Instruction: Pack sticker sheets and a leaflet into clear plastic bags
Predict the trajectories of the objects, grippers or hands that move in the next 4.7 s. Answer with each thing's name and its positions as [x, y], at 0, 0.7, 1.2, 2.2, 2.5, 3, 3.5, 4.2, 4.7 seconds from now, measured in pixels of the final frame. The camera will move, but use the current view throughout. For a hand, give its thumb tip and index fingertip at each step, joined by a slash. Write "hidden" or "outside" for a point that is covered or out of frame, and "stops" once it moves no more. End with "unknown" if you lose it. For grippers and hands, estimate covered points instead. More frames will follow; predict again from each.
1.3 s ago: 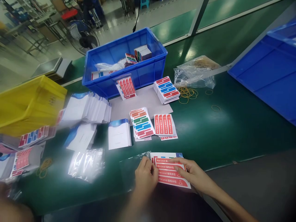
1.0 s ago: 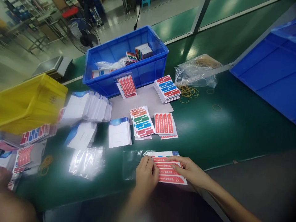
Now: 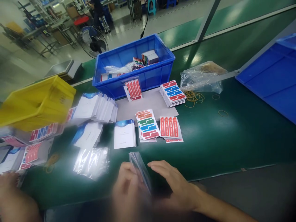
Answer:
stack of sticker sheets and leaflet: [141, 174] [151, 160] [153, 165] [134, 90] stops
clear plastic bag: [140, 171] [151, 160] [153, 165] [134, 89] stops
white and blue leaflet: [124, 134] [124, 134] [124, 134] [124, 134] [125, 138] [124, 148] [131, 155] [138, 160] [139, 161]
multicolour sticker sheet: [148, 124] [148, 124] [148, 124] [148, 124] [148, 124] [147, 124] [129, 155] [134, 160] [136, 160]
left hand: [135, 174]/[138, 187] [140, 162]/[143, 158] [145, 169]/[148, 169] [118, 149]/[118, 139] [118, 153]/[122, 146] [118, 164]/[119, 156] [120, 162]/[122, 156] [134, 166]/[133, 163] [138, 166]/[137, 161]
right hand: [155, 200]/[152, 169] [166, 164]/[160, 166] [159, 166]/[152, 166] [134, 87]/[133, 81] [150, 137]/[143, 124] [152, 136]/[147, 132] [137, 175]/[131, 167] [174, 137]/[169, 129] [174, 137]/[171, 133]

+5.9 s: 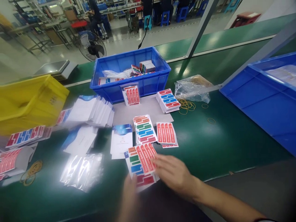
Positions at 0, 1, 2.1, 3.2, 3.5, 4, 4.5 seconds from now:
white and blue leaflet: [140, 168] [139, 172] [139, 169] [134, 178] [135, 178] [135, 174] [135, 176]
multicolour sticker sheet: [140, 168] [140, 171] [138, 172] [134, 180] [135, 180] [135, 176] [135, 178]
red sticker sheet: [148, 158] [136, 171] [138, 176] [137, 183] [137, 185] [137, 180] [138, 181]
clear plastic bag: [82, 171] [82, 171] [87, 169] [135, 167] [130, 174] [125, 177] [126, 179]
left hand: [138, 171]/[141, 168] [100, 177]/[97, 173] [94, 183]/[95, 183] [136, 181]/[140, 181] [129, 178]/[131, 185] [137, 182]/[138, 191] [133, 181]/[134, 190]
right hand: [159, 169]/[156, 170] [143, 171]/[140, 172] [146, 169]/[140, 168] [139, 178]/[141, 188] [139, 180]/[141, 189] [140, 174]/[141, 181] [140, 175]/[143, 183]

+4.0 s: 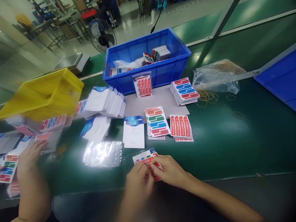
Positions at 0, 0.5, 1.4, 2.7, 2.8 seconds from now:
white and blue leaflet: [147, 163] [147, 165] [181, 160] [179, 174] [179, 175]
multicolour sticker sheet: [147, 165] [147, 167] [177, 160] [178, 176] [178, 176]
red sticker sheet: [151, 169] [152, 170] [178, 165] [179, 180] [179, 180]
clear plastic bag: [138, 165] [139, 167] [138, 164] [144, 162] [144, 162]
left hand: [149, 171]/[151, 179] [146, 169]/[146, 178] [145, 164]/[147, 170] [159, 164]/[162, 168] [159, 164]/[162, 169]
right hand: [153, 164]/[153, 171] [153, 165]/[155, 172] [179, 163]/[172, 156] [184, 173]/[175, 169] [183, 173]/[174, 170]

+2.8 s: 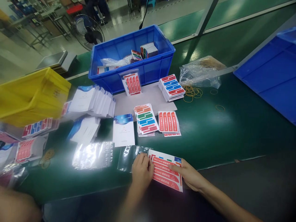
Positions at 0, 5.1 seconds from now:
white and blue leaflet: [166, 168] [134, 83]
multicolour sticker sheet: [165, 170] [134, 83]
red sticker sheet: [166, 173] [135, 84]
clear plastic bag: [132, 159] [134, 82]
right hand: [169, 166]/[162, 164] [132, 63]/[132, 58]

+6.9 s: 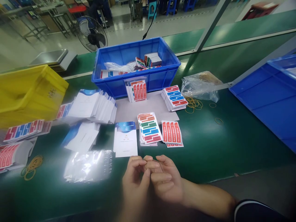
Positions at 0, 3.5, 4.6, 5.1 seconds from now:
white and blue leaflet: [126, 139] [143, 182] hidden [137, 183]
multicolour sticker sheet: [149, 128] [142, 177] hidden [141, 186]
red sticker sheet: [172, 132] [173, 131] [145, 175] [140, 176]
left hand: [145, 167]/[146, 165] [126, 170]/[141, 156] unknown
right hand: [159, 157]/[154, 159] [174, 141]/[169, 132] [154, 197]/[145, 194] [148, 197]/[144, 196]

